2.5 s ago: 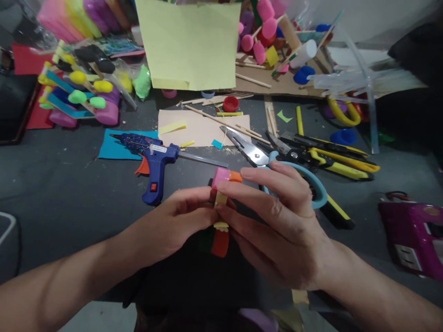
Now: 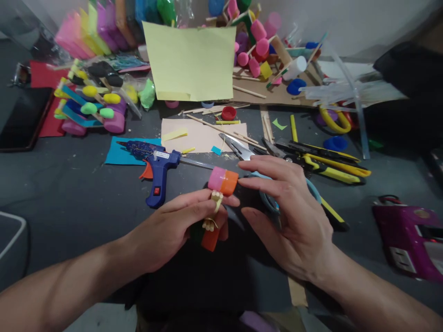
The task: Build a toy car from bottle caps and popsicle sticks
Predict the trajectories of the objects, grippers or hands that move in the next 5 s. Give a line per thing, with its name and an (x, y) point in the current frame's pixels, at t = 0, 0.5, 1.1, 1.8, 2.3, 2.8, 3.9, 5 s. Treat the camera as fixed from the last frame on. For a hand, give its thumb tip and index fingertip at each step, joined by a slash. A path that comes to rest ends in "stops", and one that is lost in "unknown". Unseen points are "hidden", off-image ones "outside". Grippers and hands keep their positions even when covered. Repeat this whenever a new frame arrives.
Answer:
bottle cap and stick toy car: (215, 208) (218, 211) (222, 220) (223, 224) (218, 206) (217, 206) (222, 217) (217, 210)
left hand: (220, 199)/(237, 207) (223, 200)/(240, 208) (230, 216)/(254, 228) (231, 225)/(254, 234) (228, 205)/(246, 204) (231, 205)/(244, 210) (229, 207)/(234, 213) (225, 197)/(233, 212)
right hand: (243, 205)/(238, 186) (238, 200)/(239, 182) (226, 205)/(227, 180) (232, 211)/(236, 178) (222, 222)/(222, 224) (223, 224)/(218, 225) (236, 228)/(235, 232) (231, 221)/(221, 225)

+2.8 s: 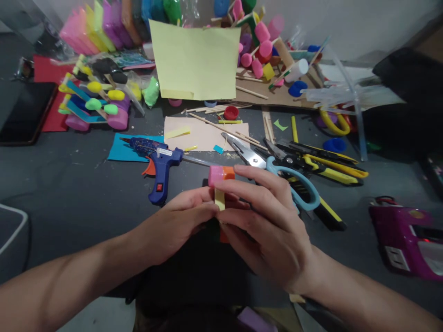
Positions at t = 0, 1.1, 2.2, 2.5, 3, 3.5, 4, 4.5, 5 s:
bottle cap and stick toy car: (220, 202) (226, 212) (220, 206) (220, 204) (228, 210) (225, 210) (224, 209) (225, 211) (225, 216)
left hand: (234, 201)/(246, 206) (233, 203)/(237, 209) (228, 194)/(236, 208) (234, 205)/(237, 222) (235, 211)/(245, 210) (236, 208)/(247, 205) (234, 210)/(238, 218) (241, 214)/(240, 224) (239, 221)/(240, 220)
right hand: (225, 221)/(220, 220) (238, 223)/(239, 226) (233, 217)/(223, 221) (234, 216)/(224, 220) (241, 213)/(239, 218) (237, 215)/(234, 222) (236, 216)/(233, 224) (238, 217)/(233, 229) (244, 236)/(233, 206)

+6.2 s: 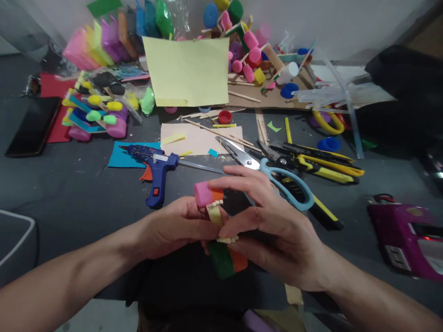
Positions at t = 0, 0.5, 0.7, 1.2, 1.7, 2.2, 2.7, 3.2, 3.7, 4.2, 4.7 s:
bottle cap and stick toy car: (218, 224) (221, 234) (222, 234) (223, 226) (220, 222) (214, 216) (205, 198) (207, 203) (213, 198) (214, 207) (216, 209)
left hand: (232, 229)/(232, 234) (224, 243)/(227, 240) (228, 243)/(234, 242) (233, 228)/(235, 230) (230, 211)/(212, 235) (223, 208)/(227, 228) (214, 187)/(219, 202) (217, 192)/(214, 214) (224, 198)/(227, 207) (226, 206)/(234, 210) (226, 202)/(237, 215)
right hand: (227, 237)/(223, 237) (219, 213)/(214, 178) (218, 217)/(208, 188) (215, 210)/(206, 195) (216, 209)/(208, 198) (216, 208)/(212, 191) (228, 195)/(221, 181) (211, 217)/(208, 218) (217, 209)/(211, 212) (221, 218)/(216, 217) (229, 201)/(224, 209)

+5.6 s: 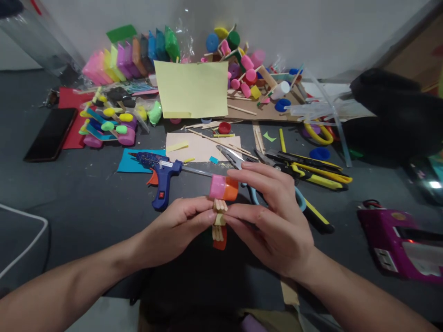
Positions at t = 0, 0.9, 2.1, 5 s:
bottle cap and stick toy car: (220, 213) (217, 210) hidden (127, 127)
blue hot glue gun: (163, 172) (163, 172) (181, 161) hidden
right hand: (228, 212)/(224, 213) (244, 195)/(236, 194) (192, 180)/(200, 176) unknown

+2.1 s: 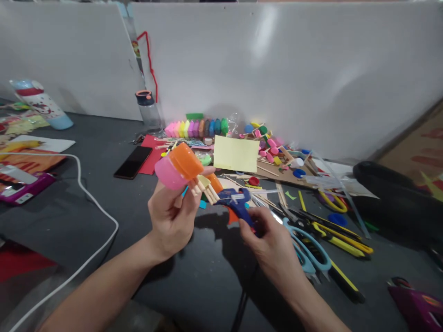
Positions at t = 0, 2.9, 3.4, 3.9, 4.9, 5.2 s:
bottle cap and stick toy car: (194, 180) (221, 179) (222, 179) (208, 169) (238, 210) (242, 216)
blue hot glue gun: (235, 202) hidden hidden (275, 221) (236, 254) (236, 254)
left hand: (197, 183)/(211, 176) (220, 185)/(226, 186) (219, 184)/(220, 189) (211, 174)/(218, 174) (238, 205)/(251, 203) (243, 212)/(258, 209)

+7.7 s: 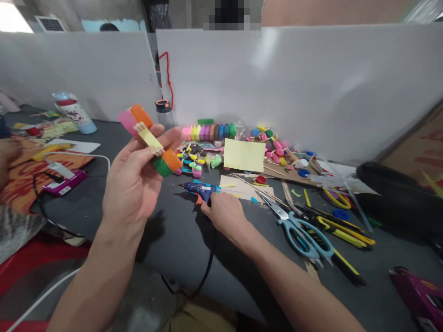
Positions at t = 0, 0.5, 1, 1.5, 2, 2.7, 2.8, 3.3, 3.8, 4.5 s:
bottle cap and stick toy car: (150, 139) (174, 169) (175, 184) (185, 187) (189, 181) (199, 185) (194, 181) (163, 169) (219, 188) (256, 210)
blue hot glue gun: (204, 191) (232, 193) (227, 194) (228, 196) (230, 198) (230, 203) (228, 201) (192, 186) (180, 189) (180, 189)
blue paper piece: (204, 184) (205, 191) (201, 191) (205, 196) (204, 196) (205, 206) (199, 202) (171, 184) (180, 194) (180, 194)
left hand: (163, 148)/(162, 130) (180, 171)/(184, 161) (178, 182)/(182, 180) (190, 179)/(192, 181) (197, 182)/(196, 180) (202, 187)/(199, 181) (196, 184)/(194, 179) (167, 168)/(164, 164) (231, 181)/(230, 186) (263, 204)/(269, 202)
right hand: (205, 204)/(214, 207) (234, 211)/(240, 206) (231, 210)/(238, 205) (233, 212)/(239, 206) (234, 213)/(243, 212) (237, 216)/(246, 216) (234, 215)/(243, 214) (195, 200)/(199, 192) (235, 202)/(232, 212) (265, 234)/(264, 213)

